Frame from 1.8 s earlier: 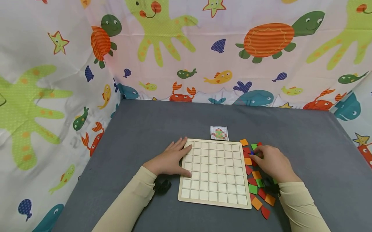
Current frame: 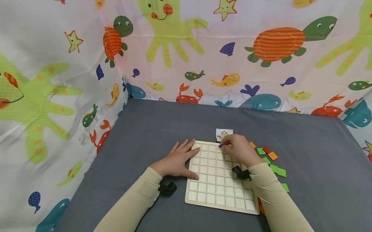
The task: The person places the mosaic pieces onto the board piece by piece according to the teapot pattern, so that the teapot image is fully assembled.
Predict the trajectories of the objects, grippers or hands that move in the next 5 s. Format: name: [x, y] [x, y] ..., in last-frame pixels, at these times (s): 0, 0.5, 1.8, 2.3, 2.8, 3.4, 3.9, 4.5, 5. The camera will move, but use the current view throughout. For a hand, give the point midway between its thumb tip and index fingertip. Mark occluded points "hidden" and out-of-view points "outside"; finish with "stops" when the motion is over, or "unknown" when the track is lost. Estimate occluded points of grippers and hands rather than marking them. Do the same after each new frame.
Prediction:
orange square tile: [252, 145] [252, 145] [250, 145] [252, 144] [234, 146] [220, 155] stops
right hand: [222, 146] [219, 149] [251, 145] [251, 143] [235, 146] [221, 155] [220, 155] [226, 155] [249, 150]

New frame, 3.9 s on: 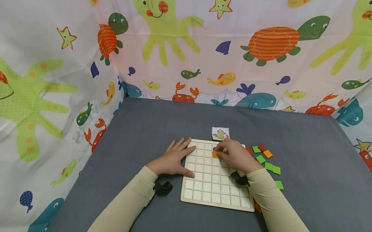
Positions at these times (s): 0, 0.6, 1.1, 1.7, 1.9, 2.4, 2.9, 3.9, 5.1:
red quarter-circle tile: [250, 151] hidden hidden [248, 150] [248, 150] [250, 147] [240, 149] [223, 154] [224, 155]
right hand: [216, 153] [222, 153] [245, 149] [247, 150] [247, 151] [246, 148] [239, 149] [225, 154] [254, 143]

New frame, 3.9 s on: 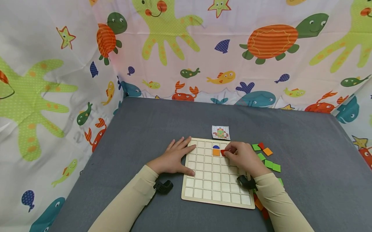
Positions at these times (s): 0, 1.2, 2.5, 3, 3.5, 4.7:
red quarter-circle tile: [262, 146] hidden [259, 144] [251, 144] [228, 145] [207, 151]
right hand: [225, 152] [254, 141] [255, 146] [248, 145] [226, 145] [205, 153]

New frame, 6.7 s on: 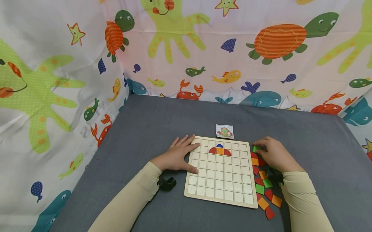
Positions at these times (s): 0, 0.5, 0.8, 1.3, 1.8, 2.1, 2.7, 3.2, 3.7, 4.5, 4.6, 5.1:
green square tile: [256, 149] [248, 151] [238, 154] [228, 160] stops
green square tile: [265, 157] [265, 157] [265, 157] [265, 157] [265, 157] [264, 157] [263, 157] [264, 157] [251, 151] [222, 155] [220, 156] [219, 158]
right hand: [254, 148] [248, 149] [239, 153] [229, 158] [229, 160] [237, 155] [260, 155] [263, 157] [252, 151] [224, 155] [223, 156] [222, 159]

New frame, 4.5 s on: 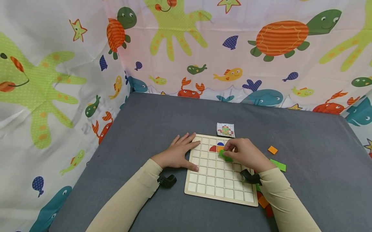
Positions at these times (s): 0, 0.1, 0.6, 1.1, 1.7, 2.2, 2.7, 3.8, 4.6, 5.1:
green square tile: [274, 163] [274, 163] [274, 163] [274, 163] [274, 163] [275, 163] [253, 158] [212, 155] stops
right hand: [225, 153] [223, 154] [222, 157] [245, 158] [264, 162] [270, 164] [253, 159] [213, 154] [230, 156] [255, 159]

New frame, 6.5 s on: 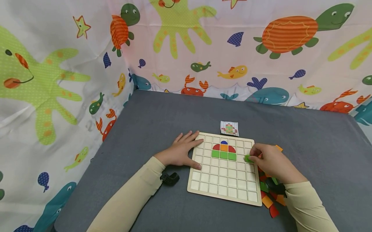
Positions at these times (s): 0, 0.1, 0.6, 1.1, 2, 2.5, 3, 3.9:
green square tile: [248, 159] [245, 158] [227, 159] [223, 163] stops
orange square tile: [279, 148] [279, 148] [279, 148] [279, 148] [277, 149] [276, 149] [266, 151] [233, 164]
right hand: [249, 158] [245, 156] [228, 158] [225, 162] [262, 146] [273, 148] [264, 150] [233, 163]

